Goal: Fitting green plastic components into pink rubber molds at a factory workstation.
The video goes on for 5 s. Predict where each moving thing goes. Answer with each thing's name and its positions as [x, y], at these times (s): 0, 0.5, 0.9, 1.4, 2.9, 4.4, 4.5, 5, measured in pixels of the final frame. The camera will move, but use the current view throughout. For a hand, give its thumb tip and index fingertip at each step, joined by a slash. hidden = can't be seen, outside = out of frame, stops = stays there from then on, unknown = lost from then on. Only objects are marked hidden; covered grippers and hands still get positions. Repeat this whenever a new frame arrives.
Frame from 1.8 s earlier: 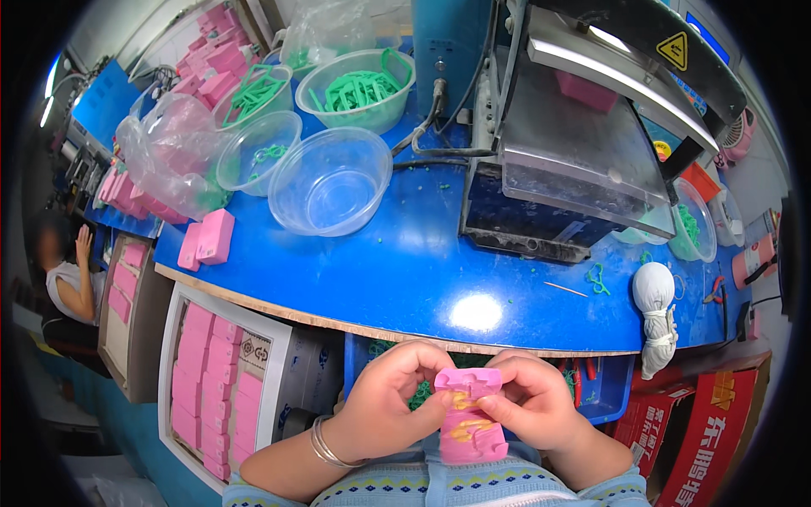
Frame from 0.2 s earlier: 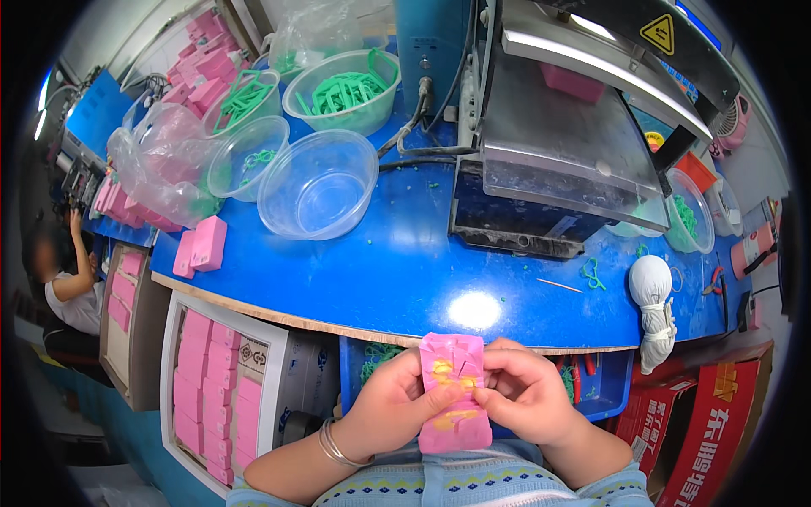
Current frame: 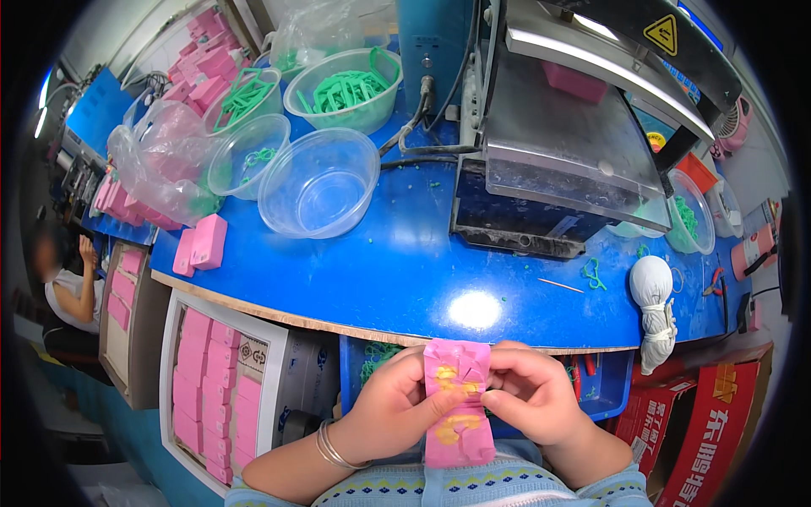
pink rubber mold: [457, 403] [462, 412] [463, 407] [469, 377] [415, 303] [586, 108] [587, 103] hidden
pink rubber mold: [575, 81] [575, 81] [575, 81] [575, 81] hidden [409, 296] [408, 294] [245, 320]
clear plastic plate: [572, 150] [572, 150] [572, 150] [572, 150] [540, 314] [596, 191] [596, 178] [592, 169]
left hand: [459, 395]/[466, 367] [464, 406]/[473, 376] [461, 400]/[465, 369] [453, 403]/[458, 357] [436, 346]/[413, 270] [427, 326]/[382, 262] [424, 325]/[378, 261] [275, 352]/[212, 311]
right hand: [479, 399]/[471, 365] [483, 381]/[472, 371] [476, 381]/[473, 371] [495, 380]/[477, 353] [563, 391]/[541, 342] [689, 276]/[620, 211] [686, 260]/[625, 203] [672, 212]/[640, 212]

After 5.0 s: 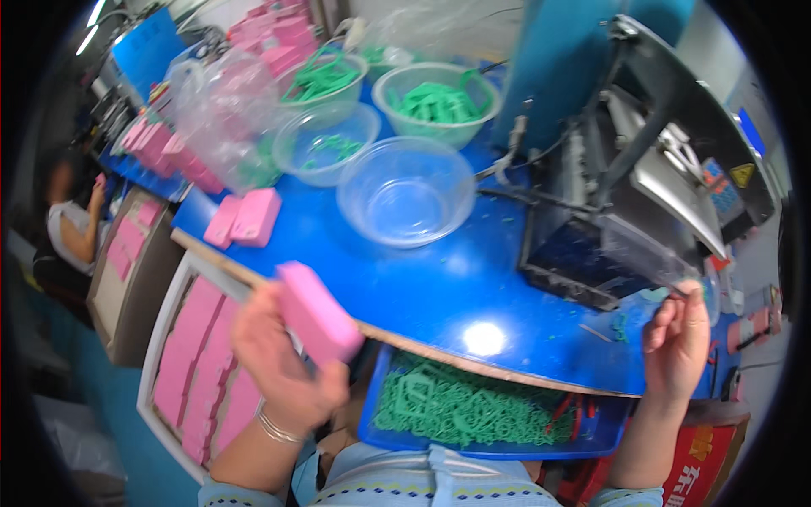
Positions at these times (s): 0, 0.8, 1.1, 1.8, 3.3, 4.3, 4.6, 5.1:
pink rubber mold: [317, 314] [251, 379] hidden hidden hidden hidden hidden hidden
pink rubber mold: hidden hidden [246, 357] [490, 399] [489, 418] [476, 416] [489, 417] [483, 404]
left hand: [334, 353]/[269, 294] [267, 368]/[252, 349] [261, 371]/[246, 352] [480, 427]/[484, 370] [453, 348]/[509, 370] [439, 344]/[494, 356] [458, 353]/[495, 358] [510, 419]/[505, 373]
right hand: [702, 290]/[678, 285] [701, 290]/[685, 281] [677, 293]/[654, 307] [481, 428]/[505, 423] [476, 444]/[510, 375] [519, 399]/[522, 376] [497, 404]/[502, 394] [483, 427]/[496, 413]

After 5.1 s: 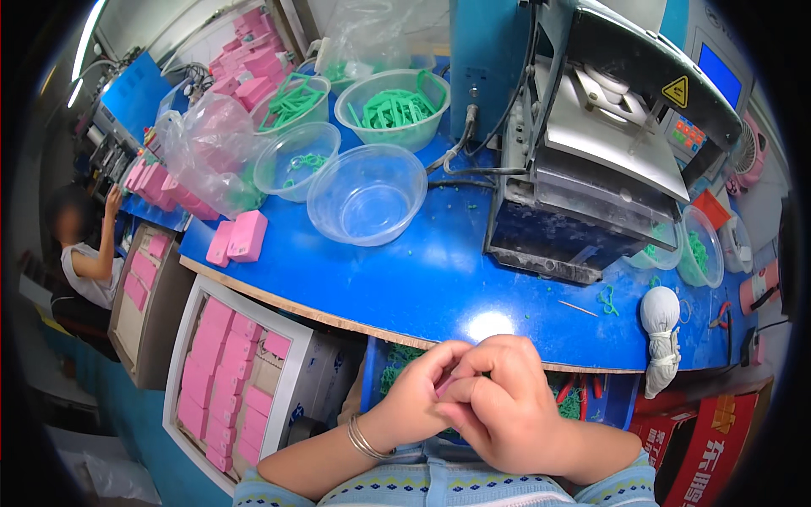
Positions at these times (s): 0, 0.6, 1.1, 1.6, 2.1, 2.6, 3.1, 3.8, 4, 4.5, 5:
pink rubber mold: [446, 385] [455, 399] [455, 389] [451, 313] [449, 313] [449, 313] [449, 313] [449, 313] [453, 312] [476, 355] [462, 384]
small green plastic piece: [452, 381] [458, 382] [479, 393] [502, 345] [477, 384] [478, 394] [468, 381] [471, 376] [574, 340] hidden hidden
left hand: [484, 401]/[480, 357] [413, 337]/[483, 354] [399, 323]/[481, 332] [479, 375]/[446, 294] [467, 390]/[470, 377] [457, 398]/[469, 394] [468, 390]/[466, 361] [469, 394]/[469, 366] [464, 373]/[442, 302] [449, 377]/[452, 318] [436, 356]/[462, 339]
right hand: [449, 409]/[456, 393] [485, 387]/[480, 371] [514, 397]/[512, 397] [531, 353]/[536, 339] [499, 372]/[500, 357] [495, 369]/[504, 365] [481, 392]/[487, 373] [485, 389]/[492, 370] [583, 357]/[595, 343] [519, 410]/[525, 355] [470, 373]/[479, 355]

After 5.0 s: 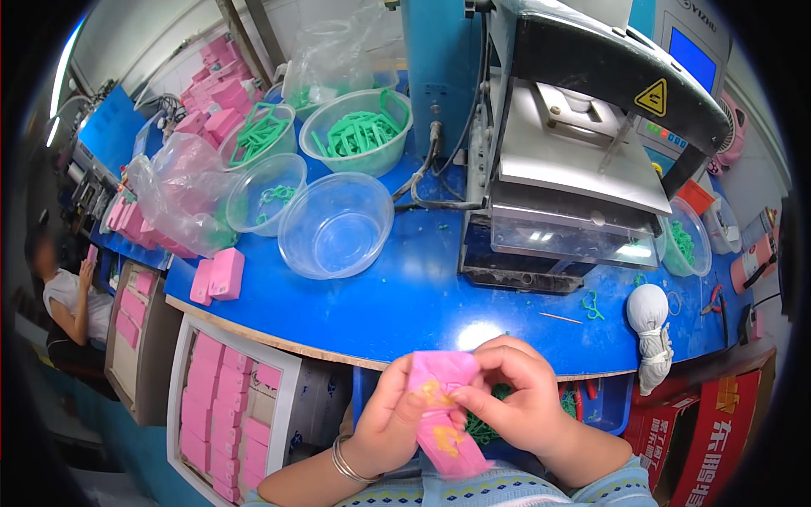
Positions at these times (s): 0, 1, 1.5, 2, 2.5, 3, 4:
pink rubber mold: hidden hidden hidden [528, 356] [415, 338] [415, 338] [233, 409]
pink rubber mold: [445, 409] [459, 387] [423, 340] [491, 399] [528, 407] [542, 336] hidden
clear plastic plate: [573, 228] [573, 228] [569, 201] [518, 392] [512, 375] [525, 390] [608, 198]
left hand: [417, 384]/[444, 362] [432, 394]/[461, 364] [428, 370]/[413, 290] [492, 429]/[471, 328] [499, 434]/[525, 407] [445, 375]/[404, 308] [248, 414]/[225, 397]
right hand: [454, 396]/[462, 377] [488, 400]/[480, 375] [644, 231]/[576, 243] [556, 455]/[515, 402] [527, 440]/[501, 407] [576, 461]/[533, 411] [666, 237]/[637, 237]

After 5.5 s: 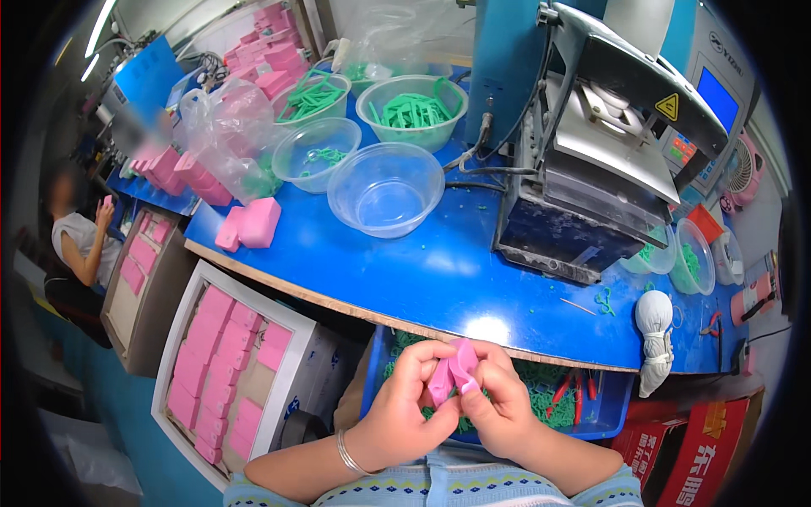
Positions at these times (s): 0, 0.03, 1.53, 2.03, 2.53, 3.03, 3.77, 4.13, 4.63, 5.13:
pink rubber mold: [454, 373] [452, 371] [439, 380] [442, 384] [469, 376] [463, 362] [462, 382] [462, 378] [451, 370] [448, 272]
small green plastic piece: hidden hidden hidden [452, 371] hidden hidden [457, 365] [456, 366] [498, 344] [517, 352]
left hand: [456, 399]/[454, 348] [457, 398]/[451, 350] [410, 322]/[460, 331] [409, 315]/[475, 354] [451, 337]/[472, 326] [463, 359]/[472, 324] [428, 334]/[471, 325] [433, 328]/[469, 325] [411, 316]/[465, 321] [483, 350]/[474, 305]
right hand: [459, 390]/[462, 391] [459, 391]/[460, 389] [441, 414]/[450, 356] [474, 374]/[481, 364] [471, 377]/[476, 356] [466, 392]/[480, 341] [457, 378]/[468, 360] [460, 375]/[469, 364] [497, 353]/[501, 348] [519, 355]/[529, 348]

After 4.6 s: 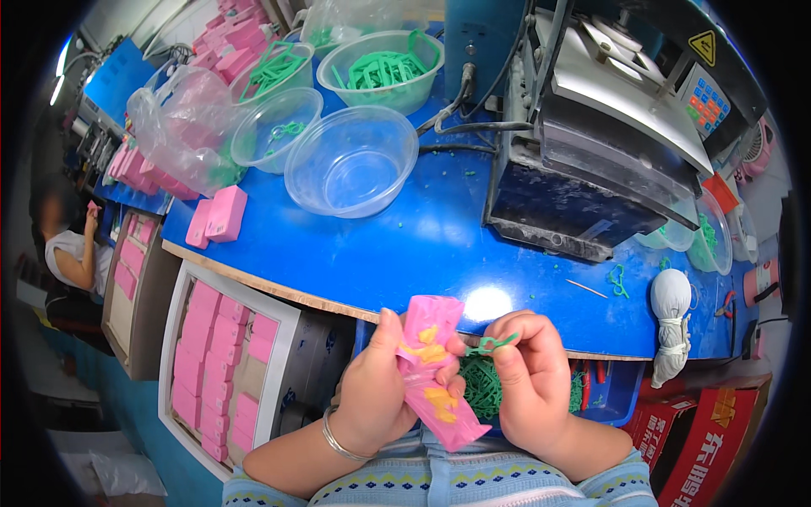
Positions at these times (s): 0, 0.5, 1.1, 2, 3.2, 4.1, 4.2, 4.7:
pink rubber mold: [437, 371] [428, 258] [418, 257] [432, 332] [488, 376] [484, 397] [488, 393] [474, 397]
small green plastic piece: [492, 343] [513, 357] [488, 376] hidden hidden hidden hidden hidden
left hand: [387, 312]/[454, 313] [473, 351]/[462, 296] [462, 378]/[466, 367] [412, 314]/[448, 285] [458, 366]/[455, 348] [468, 373]/[471, 350] [471, 373]/[471, 348] [477, 376]/[469, 350]
right hand: [490, 354]/[496, 347] [516, 361]/[528, 352] unknown

